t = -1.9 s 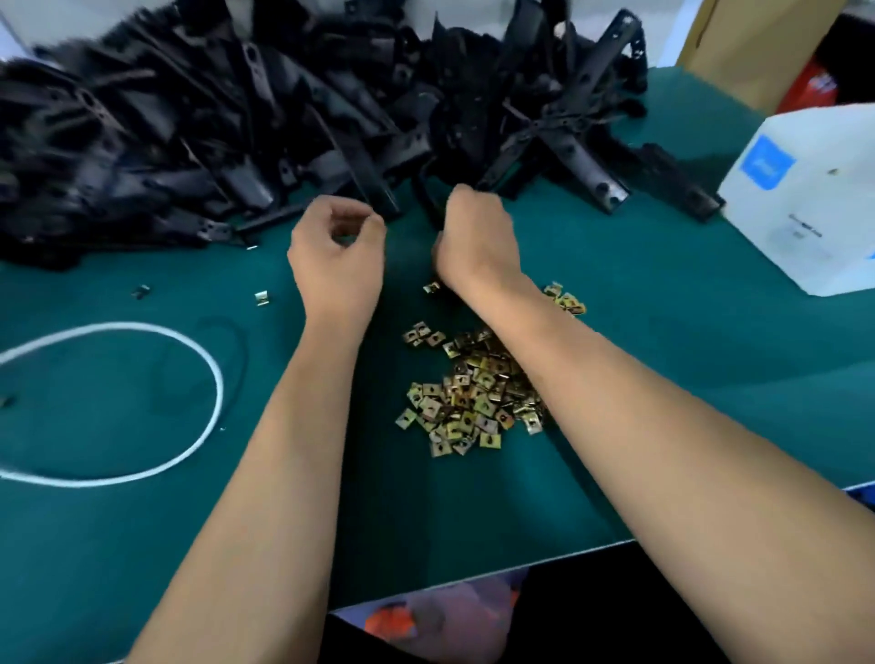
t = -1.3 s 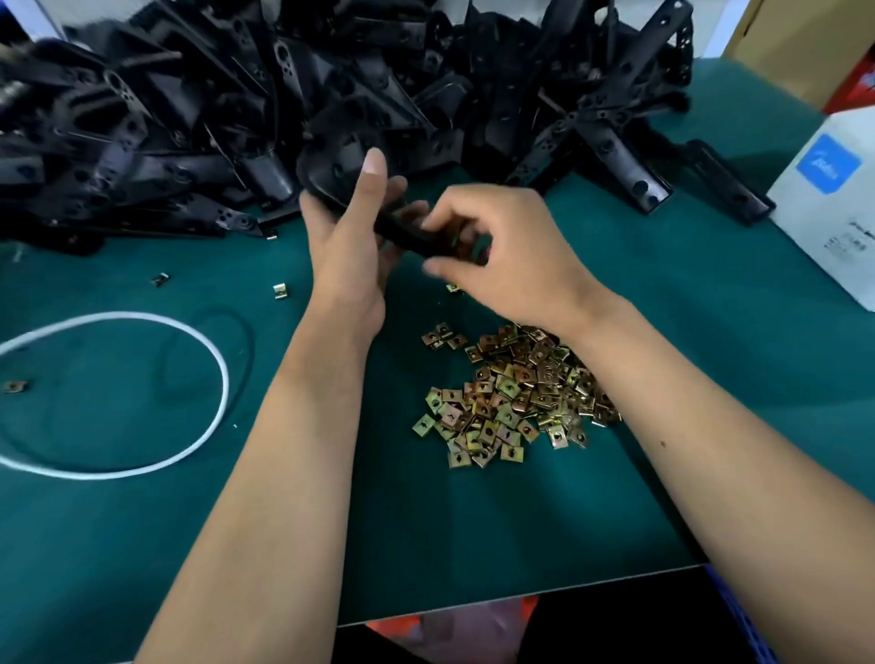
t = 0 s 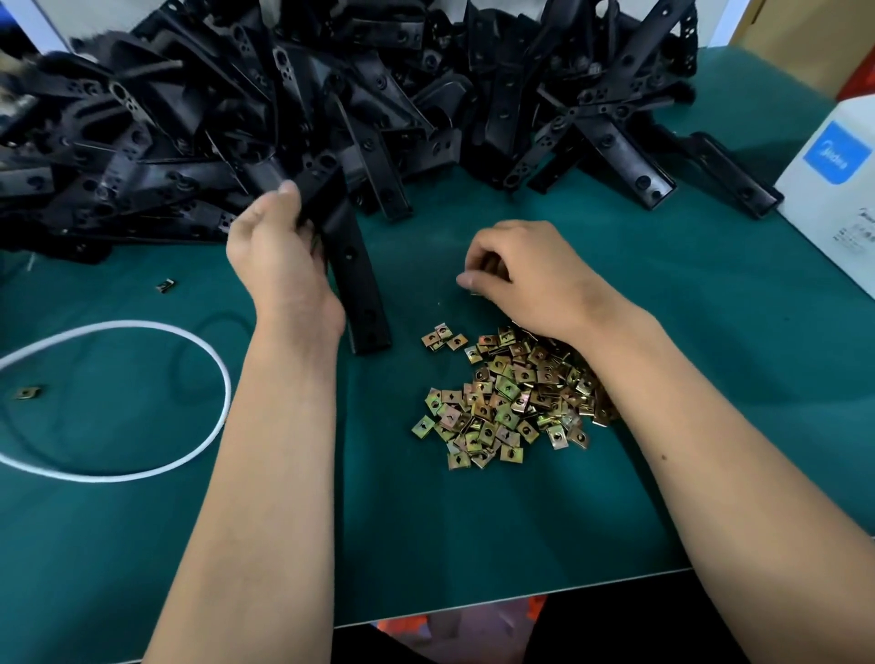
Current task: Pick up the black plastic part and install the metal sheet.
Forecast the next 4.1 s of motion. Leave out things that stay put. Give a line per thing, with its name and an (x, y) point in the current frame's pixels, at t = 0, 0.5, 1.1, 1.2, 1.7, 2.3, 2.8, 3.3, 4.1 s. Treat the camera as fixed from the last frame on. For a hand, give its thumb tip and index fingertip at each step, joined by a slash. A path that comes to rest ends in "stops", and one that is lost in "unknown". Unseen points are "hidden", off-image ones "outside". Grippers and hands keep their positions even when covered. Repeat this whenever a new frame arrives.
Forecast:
black plastic bracket: (332, 233) (401, 235) (425, 261) (429, 259) (437, 235) (450, 235) (452, 235) (456, 234) (467, 238)
left hand: (295, 192)/(295, 192) (370, 192)/(364, 164) (426, 198)/(377, 183) (431, 204)/(370, 179) (479, 240)/(431, 171) (489, 257)/(444, 174) (493, 255)/(450, 167) (495, 255)/(456, 173) (512, 261)/(460, 176)
right hand: (457, 279)/(468, 276) (469, 305)/(475, 286) (484, 228)/(469, 237) (483, 226)/(466, 238) (476, 241)/(472, 235) (480, 234)/(479, 225) (481, 234)/(491, 220) (487, 232)/(494, 216) (477, 227)/(482, 222)

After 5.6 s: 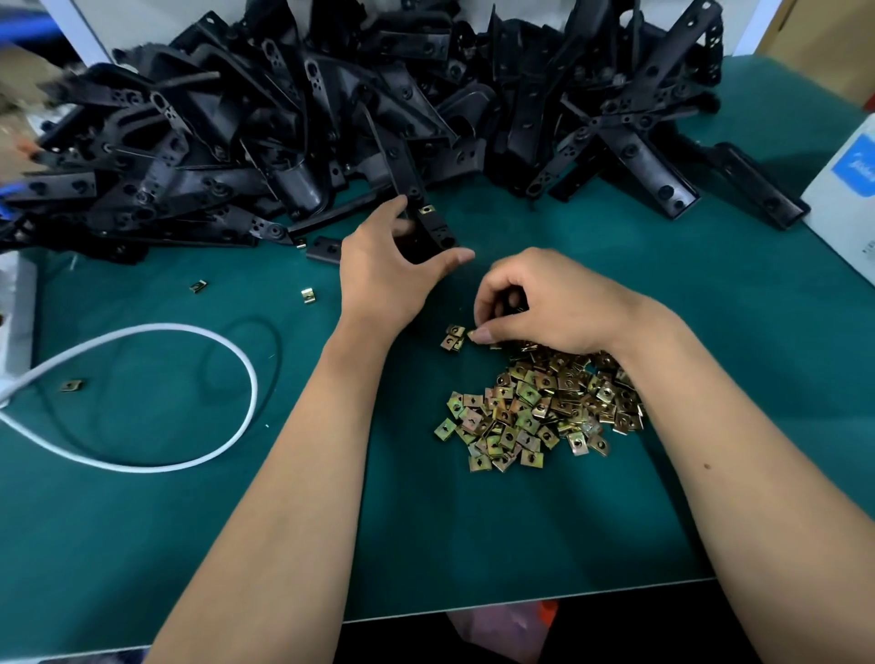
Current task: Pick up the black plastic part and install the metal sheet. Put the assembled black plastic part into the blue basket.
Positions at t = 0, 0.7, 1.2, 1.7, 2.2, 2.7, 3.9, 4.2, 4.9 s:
black plastic bracket: (424, 237) (435, 237) (467, 243) (468, 240) (466, 240) (464, 238) (486, 227) (699, 195) outside
brass metal clip: (427, 211) (440, 205) (477, 211) (473, 207) (469, 211) (469, 203) (492, 203) (712, 181) hidden
brass metal clip: (474, 335) (497, 257) (500, 245) (500, 241) (496, 241) (496, 237) (660, 234) (712, 233) hidden
left hand: (468, 246)/(400, 196) (476, 262)/(413, 189) (509, 287)/(451, 178) (516, 273)/(443, 178) (518, 271)/(438, 180) (513, 269)/(435, 170) (502, 258)/(450, 167) (659, 246)/(674, 132) outside
right hand: (471, 338)/(479, 330) (510, 257)/(480, 246) (507, 241)/(504, 229) (505, 235)/(507, 225) (505, 237)/(506, 227) (502, 232)/(496, 235) (501, 237)/(505, 242) (695, 243)/(722, 261) outside

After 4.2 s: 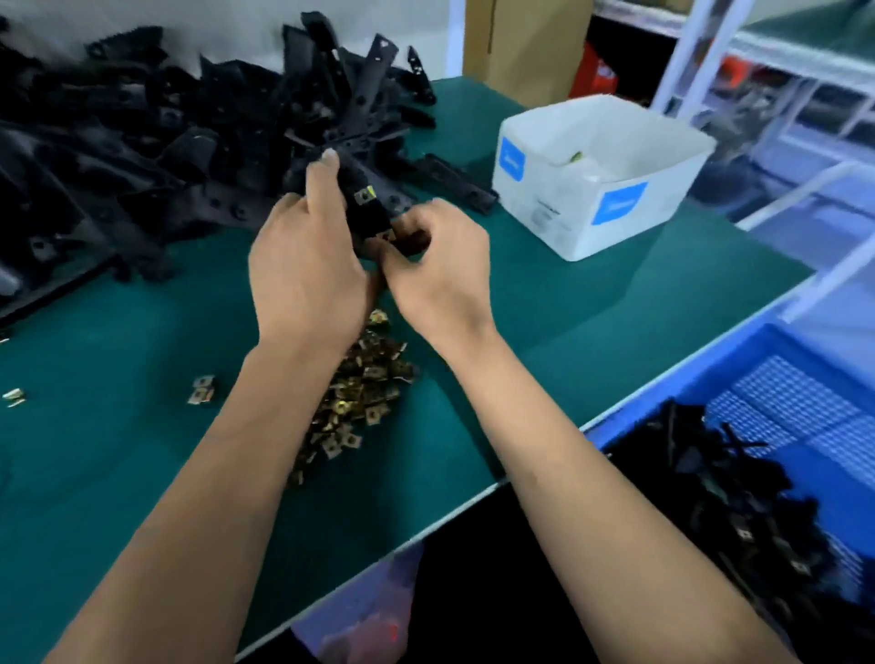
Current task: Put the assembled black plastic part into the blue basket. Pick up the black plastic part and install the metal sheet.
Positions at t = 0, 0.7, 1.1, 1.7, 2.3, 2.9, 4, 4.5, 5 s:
black plastic bracket: (361, 208) (794, 454) hidden hidden hidden hidden hidden hidden hidden
black plastic bracket: (38, 221) (38, 221) (38, 221) (38, 221) (38, 221) (11, 181) (35, 288) (52, 291) (79, 285)
brass metal clip: hidden hidden hidden hidden hidden hidden hidden (197, 269) (231, 269)
left hand: (353, 255)/(319, 161) (756, 496)/(803, 428) (779, 445)/(779, 418) (491, 251)/(494, 240) (33, 325)/(7, 308) (1, 311)/outside (166, 275)/(130, 249) (168, 274)/(163, 264) (171, 270)/(172, 258)
right hand: (377, 246)/(396, 257) (814, 460)/(797, 450) (801, 491)/(802, 484) (514, 260)/(504, 258) (104, 289)/(61, 240) (72, 234)/(59, 223) (200, 315)/(211, 314) (202, 281)/(195, 256) (224, 277)/(229, 267)

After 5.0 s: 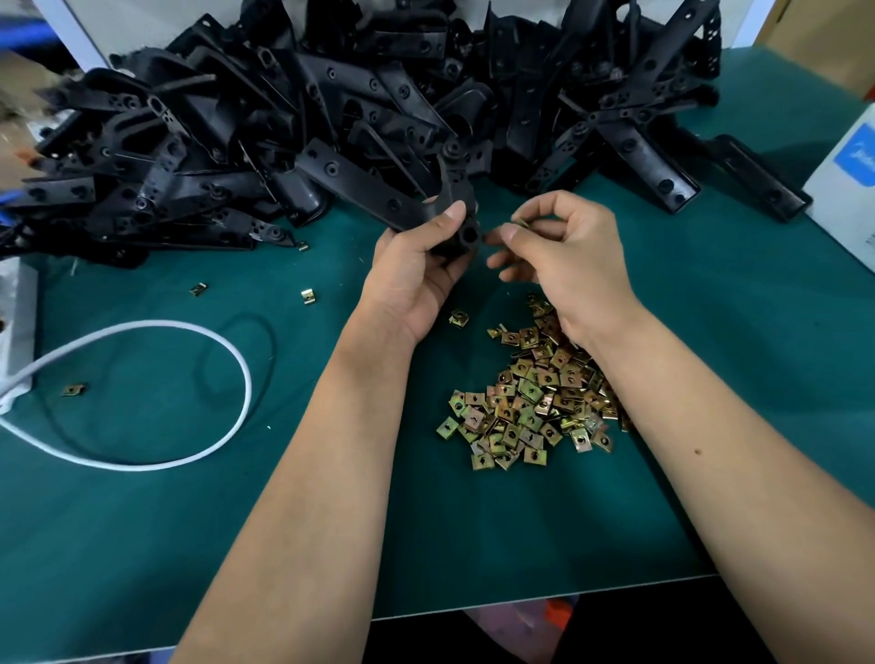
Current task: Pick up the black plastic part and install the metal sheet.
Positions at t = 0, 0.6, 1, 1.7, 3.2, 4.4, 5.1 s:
black plastic bracket: (421, 214) (422, 215) (432, 215) (435, 213) (451, 212) (377, 216) (392, 223)
brass metal clip: (514, 226) (498, 227) (506, 218) (500, 223) (505, 225) (430, 215) (442, 245)
left hand: (463, 215)/(458, 204) (465, 216)/(458, 204) (465, 221)/(461, 207) (466, 225)/(463, 207) (485, 230)/(475, 211) (419, 207)/(398, 209) (442, 212)/(409, 215)
right hand: (505, 233)/(513, 224) (507, 233)/(491, 224) (503, 230)/(506, 216) (505, 230)/(502, 223) (507, 231)/(511, 215) (448, 334)/(451, 314) (486, 265)/(490, 264)

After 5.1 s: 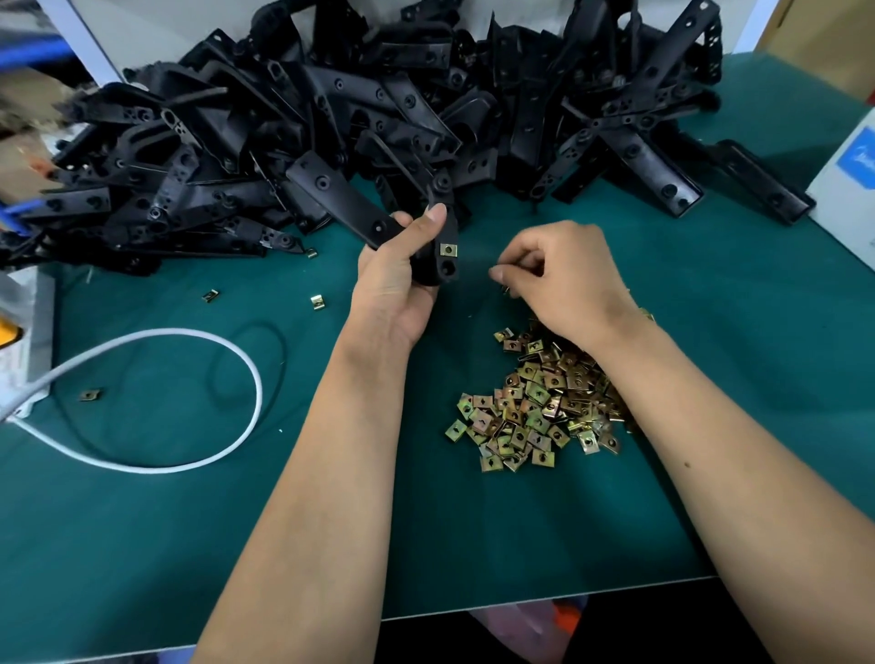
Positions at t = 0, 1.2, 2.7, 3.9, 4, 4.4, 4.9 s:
black plastic bracket: (399, 230) (404, 231) (441, 238) (451, 243) (451, 244) (453, 240) (438, 229)
brass metal clip: (448, 251) (449, 252) (474, 263) (486, 280) (486, 279) (494, 269) (493, 247)
brass metal clip: hidden (492, 261) (500, 223) (497, 237) (497, 236) (499, 224) (486, 204)
left hand: (449, 219)/(416, 222) (450, 215)/(421, 215) (476, 227)/(479, 222) (491, 241)/(469, 239) (491, 240)/(472, 237) (493, 232)/(477, 232) (474, 228)/(448, 231)
right hand: (492, 270)/(496, 269) (503, 255)/(492, 249) (507, 233)/(510, 213) (500, 247)/(516, 219) (501, 245)/(515, 218) (507, 228)/(515, 210) (471, 258)/(488, 256)

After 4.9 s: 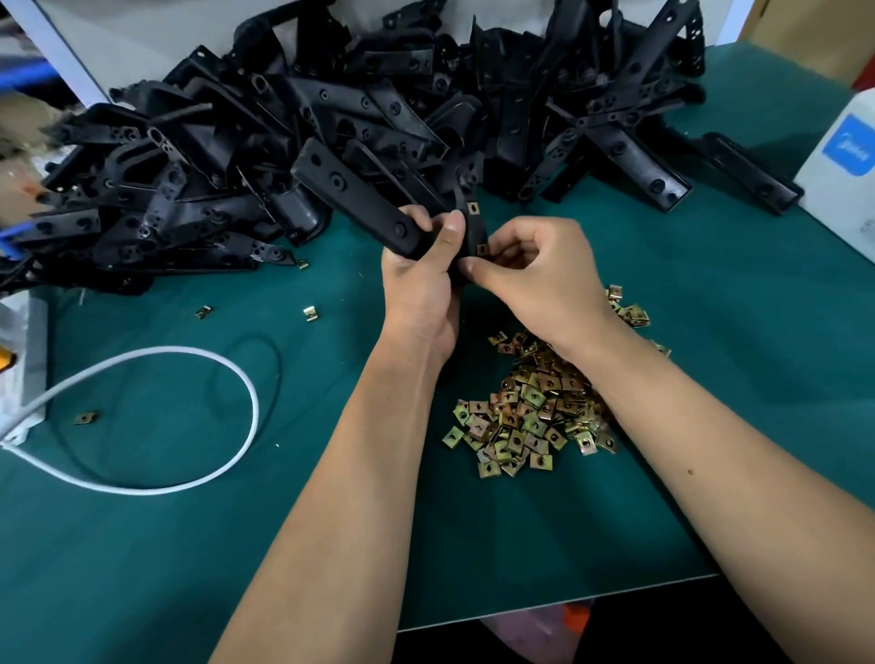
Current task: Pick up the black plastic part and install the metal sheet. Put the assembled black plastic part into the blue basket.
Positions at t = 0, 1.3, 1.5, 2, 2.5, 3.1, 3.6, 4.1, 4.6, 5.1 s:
black plastic bracket: (427, 235) outside outside hidden hidden hidden hidden hidden hidden hidden
black plastic bracket: hidden hidden hidden hidden hidden (402, 188) (408, 127) (397, 202) (385, 215) (421, 226)
brass metal clip: (504, 294) (504, 294) (504, 294) (504, 294) (504, 294) (504, 294) (504, 294) (506, 287) (507, 281) (509, 274)
left hand: (463, 233)/(436, 237) outside outside outside (646, 217)/(639, 202) (389, 231)/(382, 231) (369, 194)/(381, 201) (324, 194)/(368, 169) (320, 195)/(350, 191) (401, 178)/(386, 172)
right hand: (461, 263)/(478, 261) outside outside outside (665, 260)/(671, 269) (434, 249)/(411, 219) (452, 213)/(447, 199) (471, 279)/(465, 274) (468, 281)/(474, 236) (504, 251)/(506, 267)

